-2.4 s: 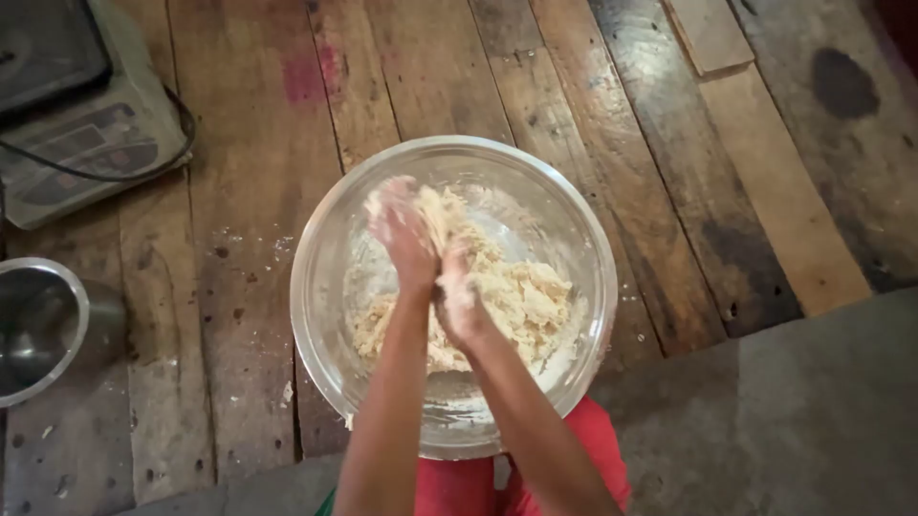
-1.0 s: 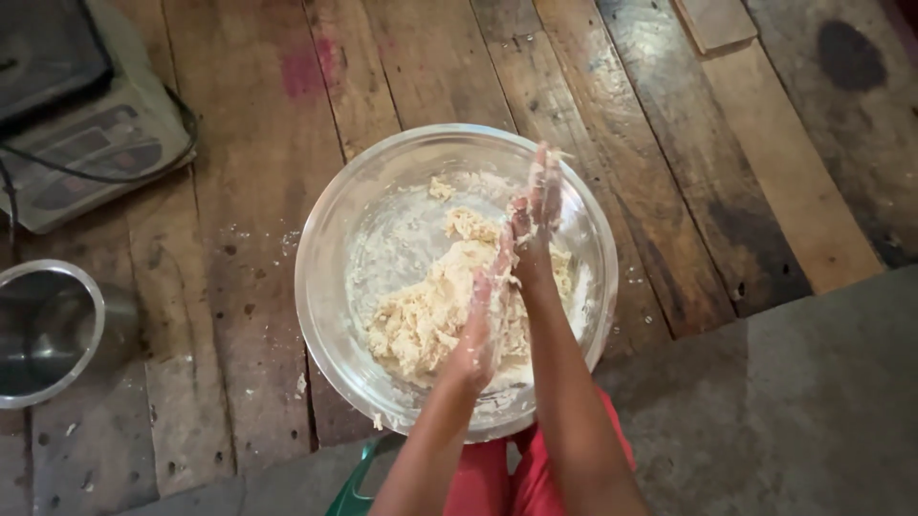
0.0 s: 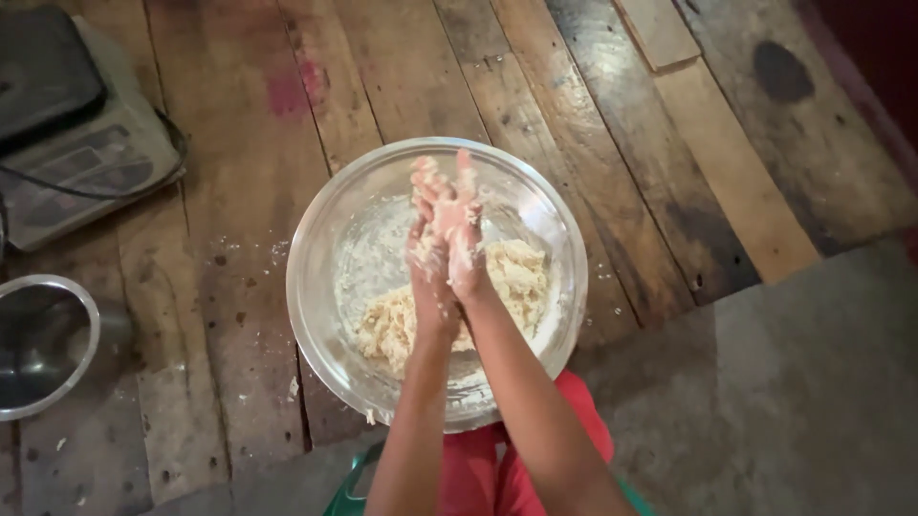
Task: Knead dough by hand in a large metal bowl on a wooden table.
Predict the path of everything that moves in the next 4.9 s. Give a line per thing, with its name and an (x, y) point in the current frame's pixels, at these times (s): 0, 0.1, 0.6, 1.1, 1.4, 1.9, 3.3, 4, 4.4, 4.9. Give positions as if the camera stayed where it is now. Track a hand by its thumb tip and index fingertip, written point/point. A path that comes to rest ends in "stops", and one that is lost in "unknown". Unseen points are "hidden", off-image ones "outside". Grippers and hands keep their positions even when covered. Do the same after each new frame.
left hand: (439, 240)/(429, 217) (413, 244)/(423, 228) (365, 249)/(408, 228) (373, 226)/(418, 183) (420, 238)/(438, 216) (416, 237)/(467, 235) (405, 203)/(470, 202) (348, 230)/(430, 196) (335, 246)/(414, 216) (390, 239)/(446, 212)
right hand: (480, 207)/(466, 152) (433, 238)/(429, 185) (415, 260)/(405, 241) (412, 282)/(418, 248) (446, 246)/(447, 249) (437, 234)/(442, 212) (477, 269)/(470, 243) (450, 280)/(452, 267) (503, 248)/(506, 231) (466, 286)/(465, 250)

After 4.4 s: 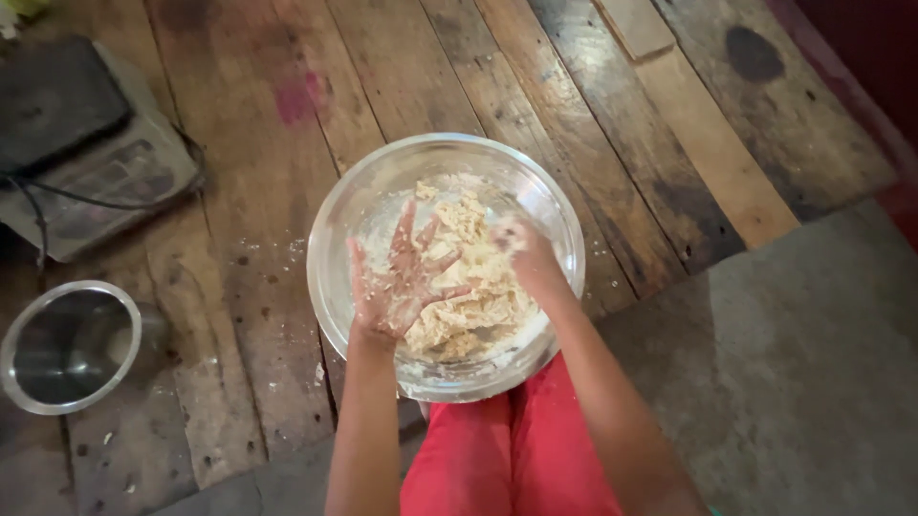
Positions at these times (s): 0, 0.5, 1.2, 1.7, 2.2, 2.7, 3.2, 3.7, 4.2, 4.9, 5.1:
pale dough: (468, 291) (468, 291) (468, 291) (445, 282) (409, 315) (419, 317) (412, 309) (425, 322) (428, 316) (432, 322) (434, 331)
left hand: (350, 233)/(417, 204) (400, 223)/(446, 198) (423, 248)/(446, 226) (335, 276)/(300, 258) (334, 278)/(296, 253) (334, 274)/(306, 250) (334, 287)/(301, 266) (383, 396)/(385, 412) (348, 320)/(293, 304) (346, 310)/(316, 295) (344, 307)/(314, 290)
right hand: (498, 230)/(500, 214) (467, 267)/(464, 235) (469, 260)/(477, 225) (485, 235)/(514, 224) (400, 284)/(386, 247) (464, 346)/(433, 319) (437, 300)/(422, 275) (481, 290)/(429, 271) (494, 240)/(497, 204) (410, 301)/(377, 286) (452, 330)/(429, 299)

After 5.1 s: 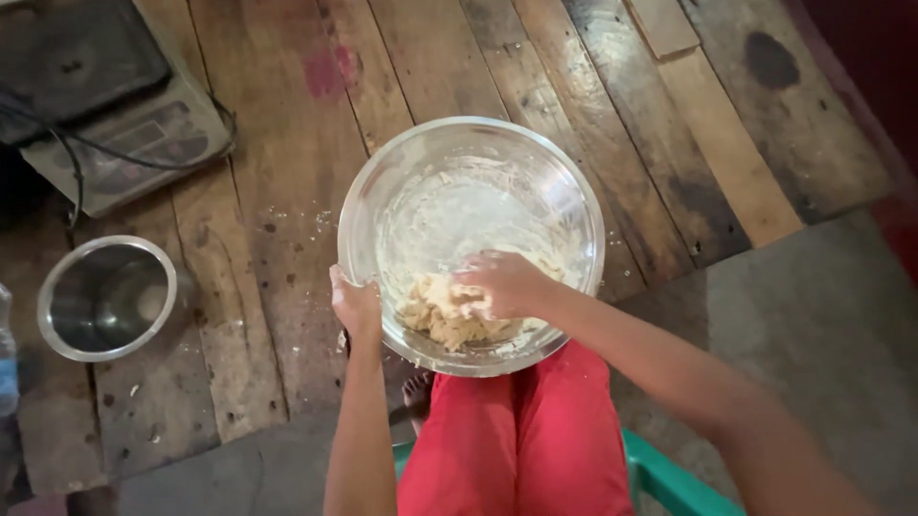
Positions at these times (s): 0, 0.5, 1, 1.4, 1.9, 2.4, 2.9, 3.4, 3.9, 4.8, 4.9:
pale dough: (462, 305) (463, 287) (474, 297) (498, 263) (486, 281) (471, 283) (476, 266) (424, 264) (490, 231) (472, 298) (494, 305)
left hand: (370, 280)/(341, 262) (379, 280)/(342, 272) (375, 280)/(351, 269) (377, 279)/(353, 274) (381, 279)/(354, 269) (381, 278)/(354, 270) (381, 275)/(354, 270) (373, 273)/(359, 267) (374, 271)/(348, 265) (375, 269)/(356, 266) (374, 268)/(346, 261)
right hand: (474, 308)/(454, 278) (427, 292)/(428, 268) (449, 319)/(412, 297) (503, 256)/(505, 217) (467, 296)/(447, 288) (489, 304)/(438, 256) (530, 276)/(539, 230) (403, 297)/(384, 274) (532, 234)/(534, 200) (442, 325)/(434, 308) (481, 338)/(469, 326)

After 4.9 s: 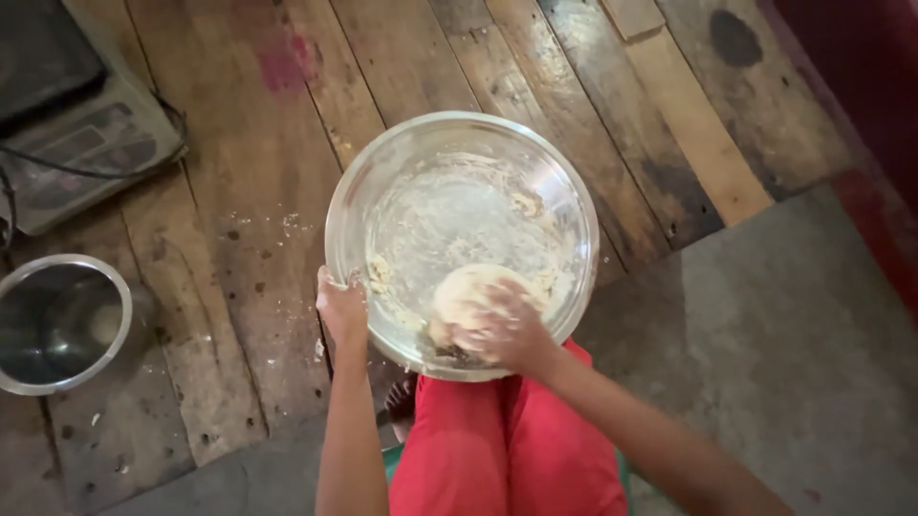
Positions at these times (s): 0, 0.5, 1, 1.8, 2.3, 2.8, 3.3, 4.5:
pale dough: (480, 305) (482, 246) (479, 281) (482, 284) (479, 273) (477, 266) (477, 268) (505, 261)
left hand: (353, 272)/(324, 266) (358, 271)/(339, 264) (361, 275)/(340, 274) (357, 273)/(331, 268) (357, 281)/(335, 282) (358, 284)/(335, 283) (355, 289)/(327, 287) (362, 276)/(343, 275)
right hand: (468, 337)/(456, 326) (472, 222)/(467, 190) (481, 302)/(453, 265) (503, 308)/(502, 307) (521, 298)/(492, 275) (468, 296)/(471, 299) (453, 311)/(451, 294) (534, 274)/(512, 241)

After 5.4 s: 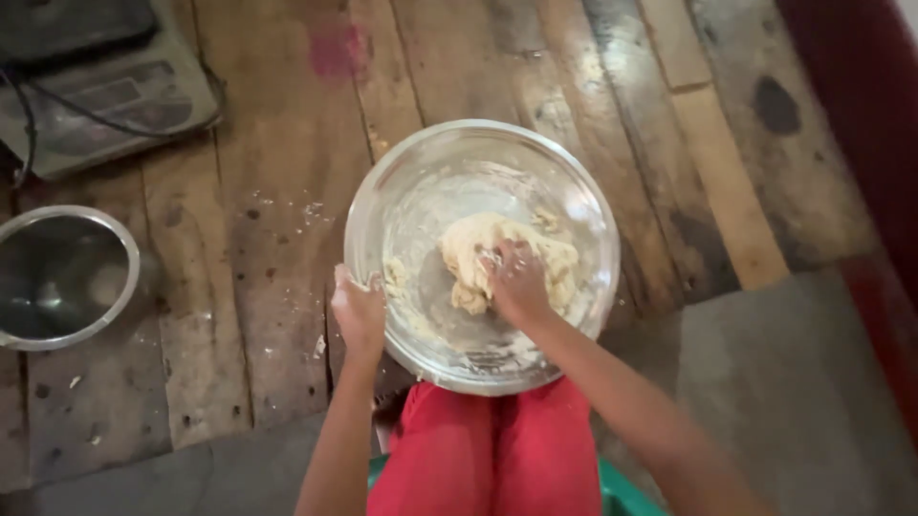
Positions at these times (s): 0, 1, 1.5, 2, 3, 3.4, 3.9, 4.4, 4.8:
large metal bowl: (482, 257) (493, 277) (488, 279) (481, 295) (475, 287) (478, 301) (480, 291) (470, 288) (453, 299)
pale dough: (502, 261) (501, 293) (496, 293) (491, 305) (488, 299) (498, 318) (508, 304) (498, 294) (476, 283)
left hand: (379, 277)/(351, 270) (387, 269)/(361, 252) (385, 256)/(350, 228) (487, 329)/(477, 327) (489, 316)/(482, 320) (482, 278)/(477, 283) (500, 289)/(493, 290) (491, 269)/(479, 264) (457, 287)/(454, 286)
right hand: (493, 274)/(484, 261) (491, 331)/(495, 330) (515, 335)/(494, 327) (512, 316)/(512, 316) (511, 303)/(514, 303) (518, 314)/(519, 319) (506, 315)/(508, 320) (508, 290)/(506, 291) (512, 322)/(516, 317)

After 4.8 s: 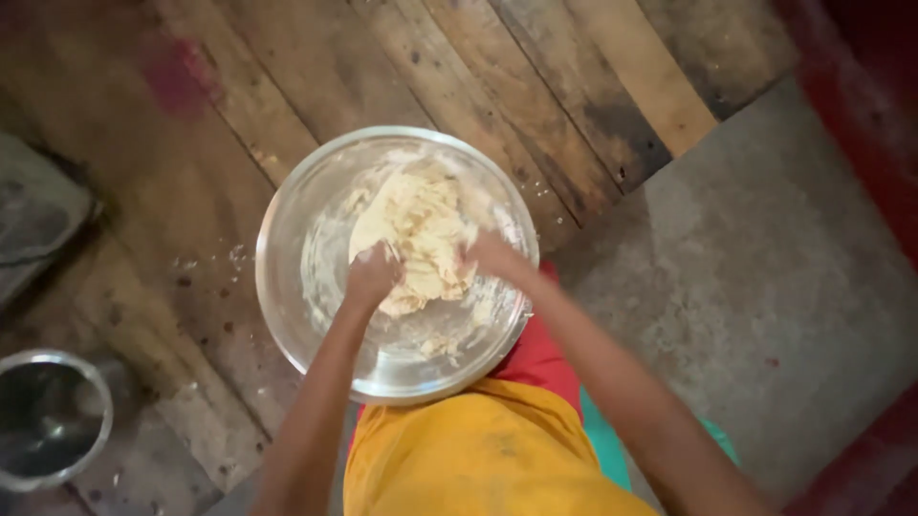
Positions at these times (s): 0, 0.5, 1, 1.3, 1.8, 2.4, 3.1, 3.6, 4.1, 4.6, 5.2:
large metal bowl: (397, 265) (392, 259) (400, 266) (399, 270) (397, 271) (406, 243) (405, 257) (404, 242) (408, 229) (389, 202) (382, 207)
pale dough: (413, 241) (406, 236) (386, 242) (390, 250) (386, 246) (380, 250) (392, 256) (387, 246) (392, 237) (377, 216) (381, 222)
left hand: (395, 254)/(394, 252) (423, 300)/(419, 301) (437, 257)/(451, 265) (403, 277)/(402, 274) (401, 278)/(394, 281) (408, 252)/(414, 250) (410, 248)/(403, 249) (398, 220)/(404, 230) (407, 300)/(402, 299) (422, 243)/(416, 255) (385, 267)/(371, 272)
right hand: (460, 263)/(463, 255) (431, 263)/(434, 270) (432, 229)/(422, 225) (442, 241)/(456, 234) (419, 291)/(424, 281) (437, 227)/(446, 218) (418, 263)/(430, 264) (421, 244)/(424, 236) (422, 268)/(430, 272) (405, 220)/(409, 219) (406, 270)/(422, 275)

